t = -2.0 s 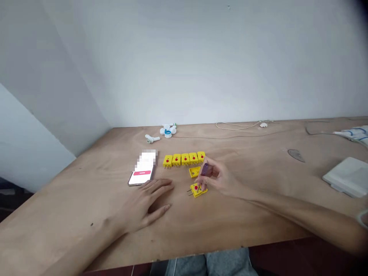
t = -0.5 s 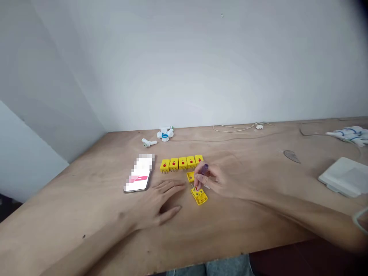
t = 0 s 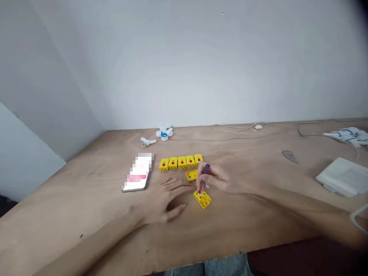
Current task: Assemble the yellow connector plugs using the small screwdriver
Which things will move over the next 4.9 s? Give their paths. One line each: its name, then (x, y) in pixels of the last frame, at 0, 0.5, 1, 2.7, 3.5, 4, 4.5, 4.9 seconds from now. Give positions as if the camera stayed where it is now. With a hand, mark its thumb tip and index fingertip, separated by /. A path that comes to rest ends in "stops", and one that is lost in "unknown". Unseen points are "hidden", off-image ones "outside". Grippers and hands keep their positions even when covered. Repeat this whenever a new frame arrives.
small purple-handled screwdriver: (206, 171) (206, 172) (207, 171) (215, 178) (214, 180) (213, 182) (210, 190) (210, 188)
open yellow connector plug with red dot: (202, 198) (202, 191) (200, 188) (197, 189) (191, 191) (191, 189) (186, 182) (185, 181)
left hand: (184, 207)/(197, 191) (183, 205)/(191, 198) (181, 209)/(194, 197) (193, 195)/(194, 188) (186, 211)/(193, 203) (190, 213)/(197, 198) (183, 206)/(190, 192) (180, 202)/(189, 191)
right hand: (200, 176)/(201, 185) (201, 178)/(201, 183) (200, 176)/(199, 174) (208, 185)/(203, 185) unknown

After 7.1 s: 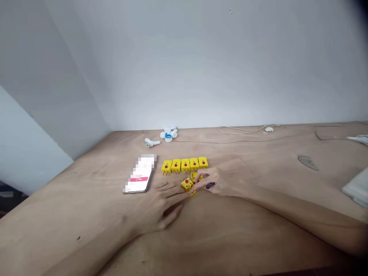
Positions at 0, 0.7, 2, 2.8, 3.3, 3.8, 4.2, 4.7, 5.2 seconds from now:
small purple-handled screwdriver: (210, 186) (207, 185) (206, 184) (212, 172) (207, 180) (209, 171) (208, 173) (207, 176) (204, 182)
right hand: (207, 184)/(192, 192) (201, 186)/(193, 191) (200, 188)/(192, 190) (202, 179)/(201, 182) (200, 185)/(198, 187) (197, 180)/(198, 181) (197, 183)/(197, 183) (196, 182)/(193, 184) (195, 185)/(191, 189)

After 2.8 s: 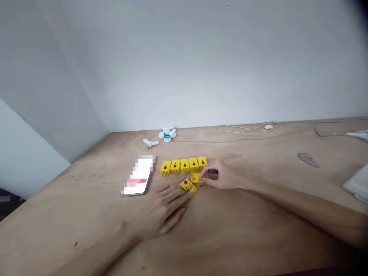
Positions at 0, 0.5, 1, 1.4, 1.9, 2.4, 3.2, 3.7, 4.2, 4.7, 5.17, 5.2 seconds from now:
small purple-handled screwdriver: (212, 172) (207, 180) (208, 171) (208, 173) (207, 176) (204, 183) (205, 182) (202, 183) (201, 182) stops
left hand: (182, 209)/(196, 193) (182, 209)/(196, 194) (182, 209)/(196, 194) (181, 209)/(196, 194) (181, 209)/(197, 194) (180, 209)/(197, 195) (177, 195)/(188, 187) (179, 192)/(186, 186) (182, 194)/(182, 184) (182, 194)/(184, 188) stops
right hand: (202, 180)/(201, 182) (200, 185)/(198, 188) (196, 181)/(198, 182) (196, 183)/(197, 184) (195, 183)/(192, 185) (195, 186)/(191, 190) (196, 185)/(191, 191) (195, 187)/(192, 191) (194, 187)/(192, 190) (193, 185)/(194, 189) stops

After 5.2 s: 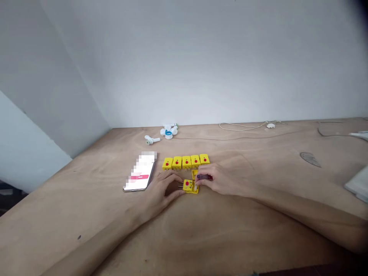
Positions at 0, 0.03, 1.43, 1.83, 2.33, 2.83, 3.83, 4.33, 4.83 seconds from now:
small purple-handled screwdriver: (204, 177) (204, 177) (205, 178) (209, 167) (204, 177) (205, 176) (204, 178) (208, 179) (209, 179)
right hand: (196, 182)/(197, 185) (196, 182)/(197, 185) (196, 183)/(194, 183) (202, 170)/(198, 171) (194, 183)/(193, 183) (195, 180)/(200, 184) (196, 182)/(197, 183) (199, 183)/(195, 183) (200, 182)/(200, 182)

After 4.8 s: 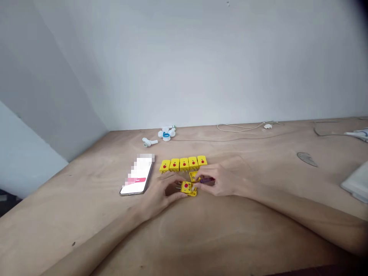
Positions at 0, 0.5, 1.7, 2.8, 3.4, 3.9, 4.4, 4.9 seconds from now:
small purple-handled screwdriver: (206, 181) (211, 162) (209, 164) (207, 166) stops
right hand: (197, 185)/(197, 184) (212, 154)/(207, 165) (203, 157)/(207, 163) (207, 163)/(206, 170) (206, 162)/(208, 172) (204, 160)/(205, 169) (206, 161)/(206, 171) (207, 159)/(208, 169)

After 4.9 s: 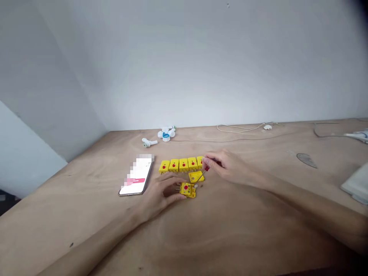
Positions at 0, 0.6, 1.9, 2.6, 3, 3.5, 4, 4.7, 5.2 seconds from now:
small purple-handled screwdriver: (206, 168) (207, 168) (211, 163) (213, 161) (213, 165) (208, 182) (205, 182) (202, 183) (202, 183)
left hand: (186, 194)/(187, 184) (185, 195)/(187, 186) (186, 202)/(188, 186) (184, 201)/(183, 190) (184, 201)/(183, 192) (183, 201)/(181, 192) (187, 199)/(188, 189) stops
right hand: (206, 160)/(207, 170) (203, 160)/(206, 171) (205, 168)/(208, 169) (204, 168)/(207, 167) (204, 170)/(209, 177) (203, 189)/(201, 193) (200, 189)/(200, 192) (195, 190)/(197, 193) (195, 189)/(202, 193)

